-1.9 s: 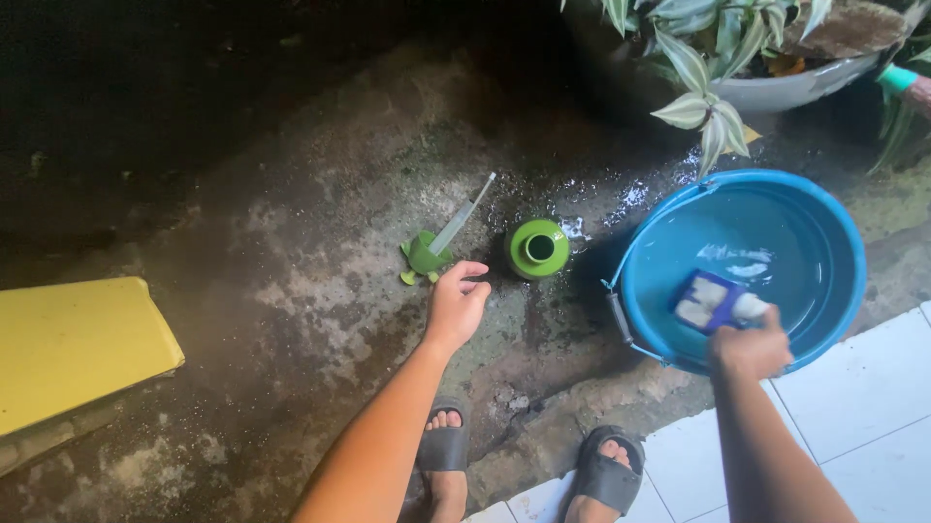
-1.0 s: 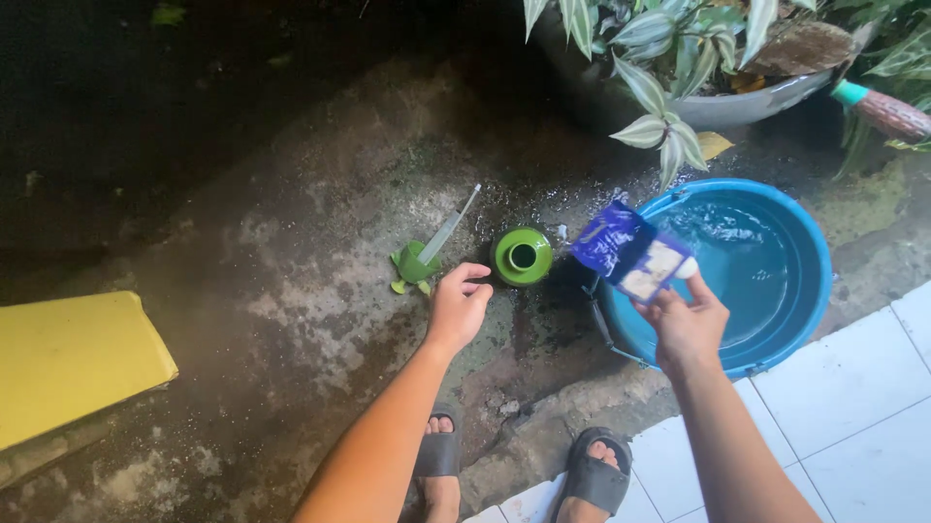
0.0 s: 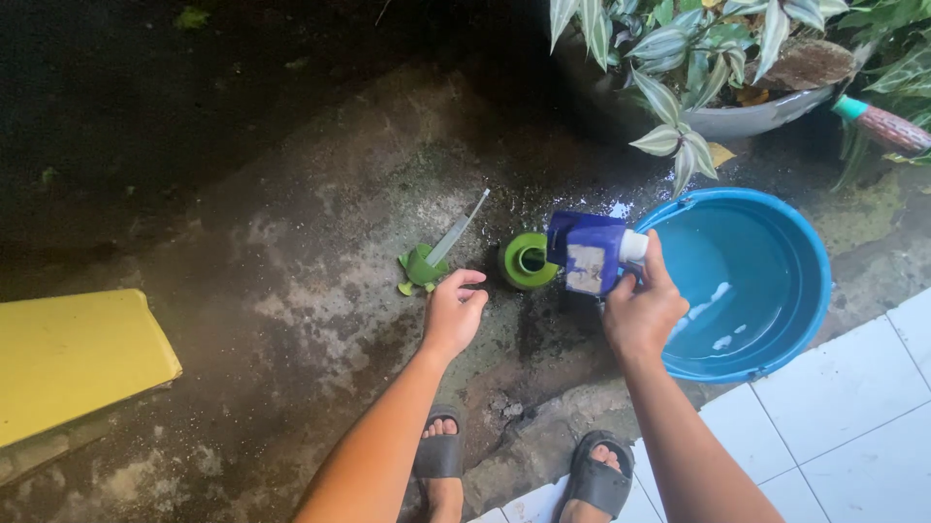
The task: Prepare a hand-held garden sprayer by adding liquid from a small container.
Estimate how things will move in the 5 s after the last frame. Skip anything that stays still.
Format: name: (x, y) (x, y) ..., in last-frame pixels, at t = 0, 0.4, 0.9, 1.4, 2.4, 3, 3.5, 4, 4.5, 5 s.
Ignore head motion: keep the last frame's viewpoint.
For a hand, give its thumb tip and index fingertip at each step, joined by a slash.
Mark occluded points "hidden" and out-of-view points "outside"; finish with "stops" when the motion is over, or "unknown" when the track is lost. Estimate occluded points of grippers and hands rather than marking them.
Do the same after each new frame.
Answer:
dark blue cut-open plastic container scoop: (591, 251) (682, 269) (672, 296) (671, 277) (595, 257) (573, 258) (719, 305) (682, 293) (636, 261) (592, 249)
right hand: (631, 277)/(653, 231) (697, 307)/(741, 280) (683, 314)/(713, 306) (690, 324)/(701, 289) (622, 288)/(654, 254) (617, 279)/(633, 234) (762, 317)/(764, 307) (696, 327)/(704, 306) (662, 298)/(673, 261) (616, 278)/(646, 241)

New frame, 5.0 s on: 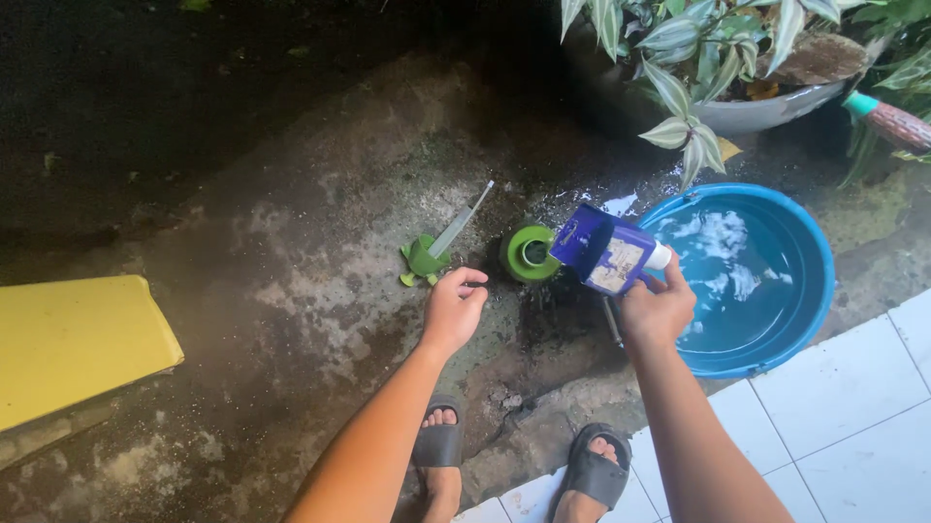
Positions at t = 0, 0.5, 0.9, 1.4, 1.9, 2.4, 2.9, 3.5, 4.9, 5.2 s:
dark blue cut-open plastic container scoop: (605, 250) (595, 249) (667, 276) (690, 306) (681, 283) (609, 262) (607, 258) (599, 257) (646, 262) (586, 255)
left hand: (481, 292)/(483, 280) (480, 297)/(482, 285) (479, 294)/(482, 283) (482, 303)/(484, 292) (482, 302)/(484, 290) (483, 303)/(485, 291) (477, 305)/(480, 294) (478, 310)/(480, 298) (484, 313)/(488, 307) (485, 313)/(489, 307)
right hand: (629, 280)/(660, 245) (636, 277)/(658, 228) (672, 318)/(709, 293) (716, 328)/(736, 313) (690, 321)/(708, 292) (632, 296)/(649, 261) (639, 289)/(668, 258) (638, 284)/(662, 242) (664, 306)/(682, 274) (613, 290)/(633, 259)

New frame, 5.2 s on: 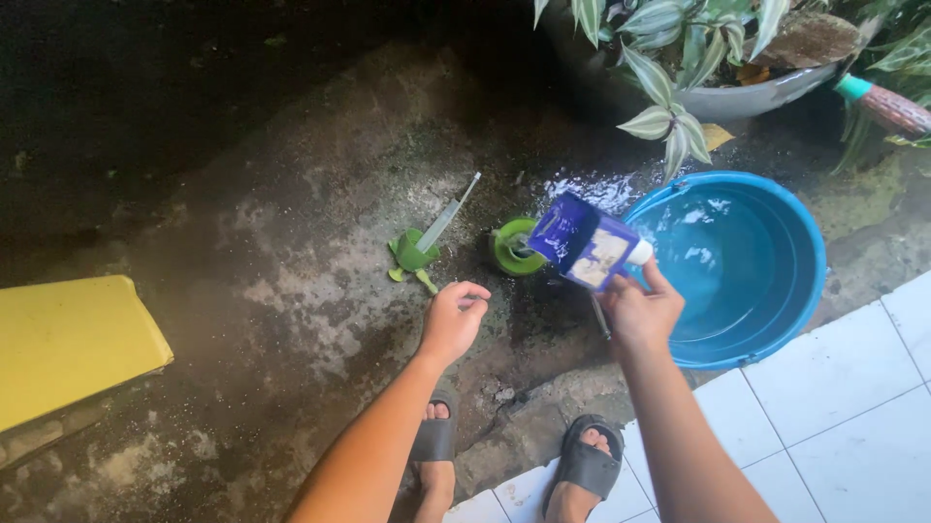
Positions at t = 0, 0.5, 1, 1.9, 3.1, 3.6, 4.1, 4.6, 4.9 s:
dark blue cut-open plastic container scoop: (585, 243) (597, 242) (616, 250) (674, 288) (597, 255) (588, 250) (703, 297) (675, 300) (691, 286)
right hand: (612, 278)/(633, 246) (627, 270)/(658, 237) (645, 285)/(677, 252) (690, 328)/(707, 306) (627, 281)/(652, 257) (627, 273)/(646, 235) (720, 330)/(751, 308) (689, 337)/(705, 317) (700, 328)/(715, 300)

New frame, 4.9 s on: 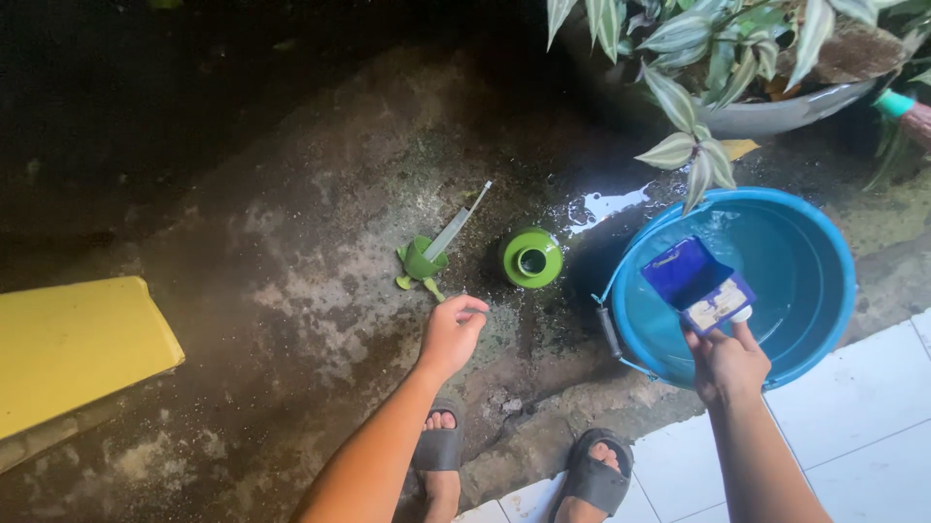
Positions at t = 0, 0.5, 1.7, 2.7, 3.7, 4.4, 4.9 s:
dark blue cut-open plastic container scoop: (698, 286) (614, 264) (659, 268) (693, 291) (599, 261) (704, 279) (706, 267)
left hand: (480, 317)/(485, 310) (483, 317)/(487, 308) (473, 324)/(476, 316) (480, 327)/(484, 319) (469, 332)/(473, 323) (467, 319)/(469, 309) (437, 288)/(405, 254)
right hand: (707, 329)/(722, 301) (645, 294)/(660, 265) (678, 310)/(713, 285) (706, 336)/(720, 309) (636, 281)/(657, 250) (697, 318)/(728, 302) (688, 293)/(748, 272)

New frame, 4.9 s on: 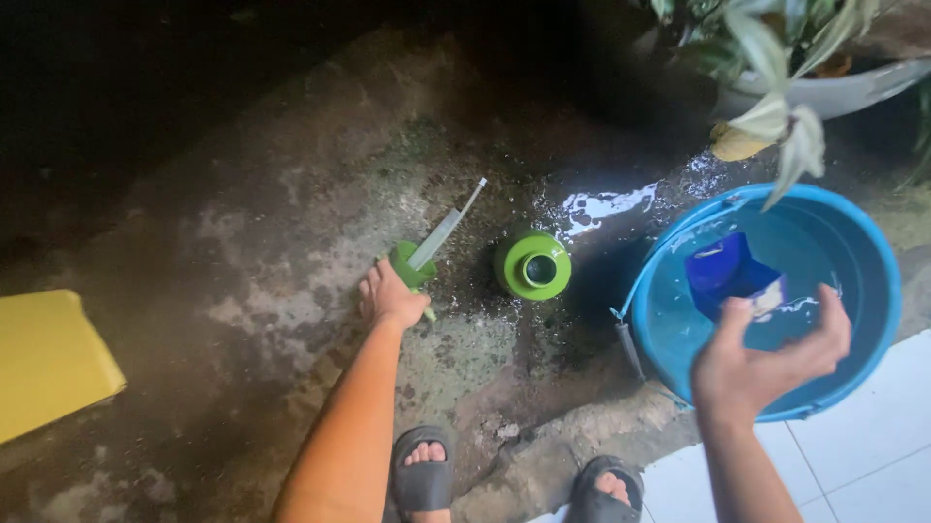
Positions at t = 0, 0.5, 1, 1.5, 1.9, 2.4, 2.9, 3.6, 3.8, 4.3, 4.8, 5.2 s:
green sprayer pump head with tube: (410, 266) (411, 253) (368, 238) (451, 250) (473, 241) (439, 258) (519, 235) (543, 245) (557, 262) (562, 255) (565, 250) (566, 269)
left hand: (427, 296)/(390, 256) (430, 279)/(388, 240) (380, 275)/(352, 208) (418, 292)/(438, 212) (435, 291)/(448, 202) (405, 307)/(417, 221) (472, 244)/(496, 195) (523, 251)/(525, 227) (532, 290)/(548, 222) (540, 282)/(556, 233) (481, 248)/(463, 212) (508, 257)/(493, 249)
right hand: (735, 318)/(817, 298) (605, 320)/(657, 287) (602, 364)/(647, 329) (611, 397)/(655, 360) (620, 408)/(662, 372) (628, 411)/(669, 374) (621, 416)/(653, 379) (605, 390)/(634, 353) (595, 360)/(622, 321) (567, 299)/(606, 213) (544, 341)/(537, 318) (596, 337)/(612, 302)

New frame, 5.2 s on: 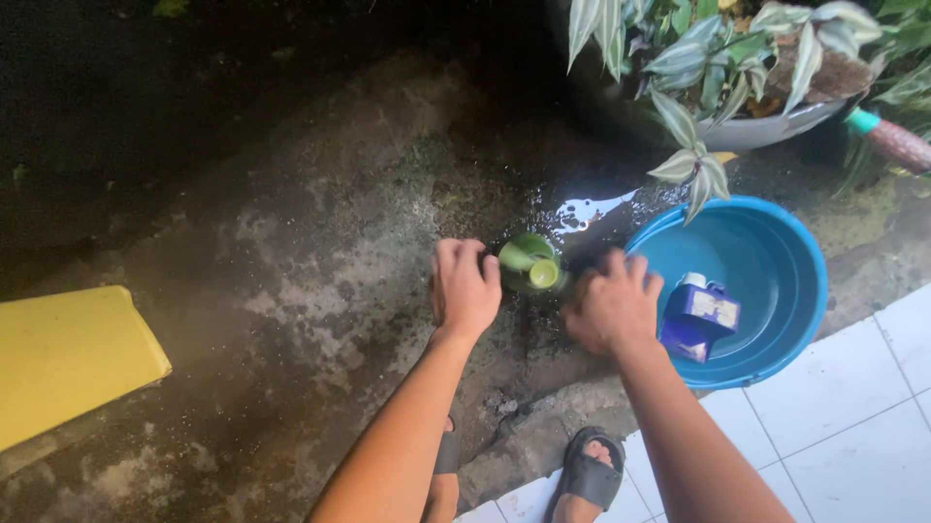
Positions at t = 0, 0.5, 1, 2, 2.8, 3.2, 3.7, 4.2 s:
green sprayer pump head with tube: (538, 270) (532, 265) (528, 259) (528, 263) (522, 255) (517, 274) (513, 261) (526, 256)
left hand: (496, 263)/(484, 257) (513, 287)/(495, 271) (520, 287)/(518, 235) (523, 289)/(511, 239) (482, 261)/(490, 233) (520, 299)/(495, 262) (533, 277)/(497, 243) (534, 273)/(511, 227)
right hand: (572, 326)/(584, 296) (540, 339)/(541, 316) (563, 282)/(576, 224) (552, 329)/(549, 320) (555, 290)/(557, 227) (540, 340)/(536, 300) (533, 314)/(549, 257) (522, 278)/(544, 230)

